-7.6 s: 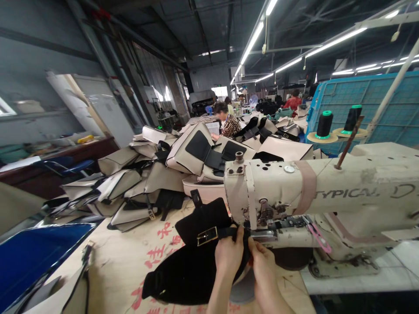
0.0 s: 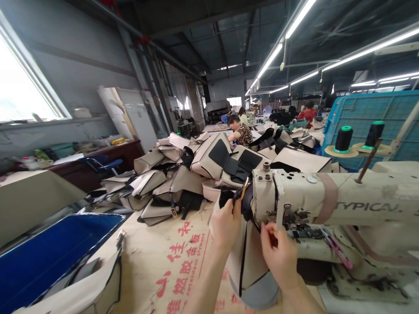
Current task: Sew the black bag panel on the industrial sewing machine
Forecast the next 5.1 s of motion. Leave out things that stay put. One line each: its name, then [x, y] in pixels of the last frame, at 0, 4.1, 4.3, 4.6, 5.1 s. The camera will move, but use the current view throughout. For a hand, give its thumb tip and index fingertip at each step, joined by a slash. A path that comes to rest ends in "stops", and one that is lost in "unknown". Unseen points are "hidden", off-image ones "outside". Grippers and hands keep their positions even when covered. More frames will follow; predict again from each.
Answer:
beige and black bag with flap and clasp: hidden hidden [270, 280] [268, 303] [269, 308]

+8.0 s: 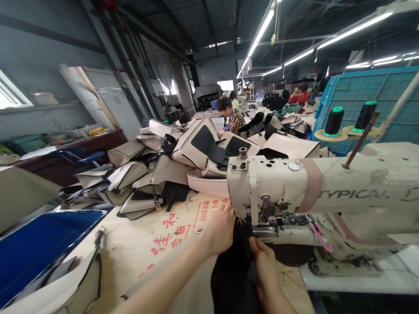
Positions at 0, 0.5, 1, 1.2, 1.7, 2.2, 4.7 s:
beige and black bag with flap and clasp: [213, 277] [208, 281] [209, 275] [209, 269] [207, 271] [206, 273] [211, 275]
left hand: [236, 245]/[247, 232] [256, 233]/[241, 239] [245, 228]/[239, 243] [245, 226]/[237, 242] stops
right hand: [249, 238]/[244, 239] [251, 240]/[247, 247] [251, 237]/[244, 237] [250, 235]/[243, 239] [249, 236]/[245, 237] [249, 236]/[246, 235] [359, 275]/[356, 261]

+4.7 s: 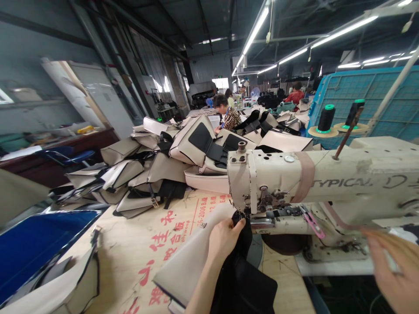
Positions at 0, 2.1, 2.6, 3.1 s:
beige and black bag with flap and clasp: [211, 263] [213, 254] [215, 248] [214, 246]
left hand: [242, 219]/[234, 234] [239, 210]/[233, 222] stops

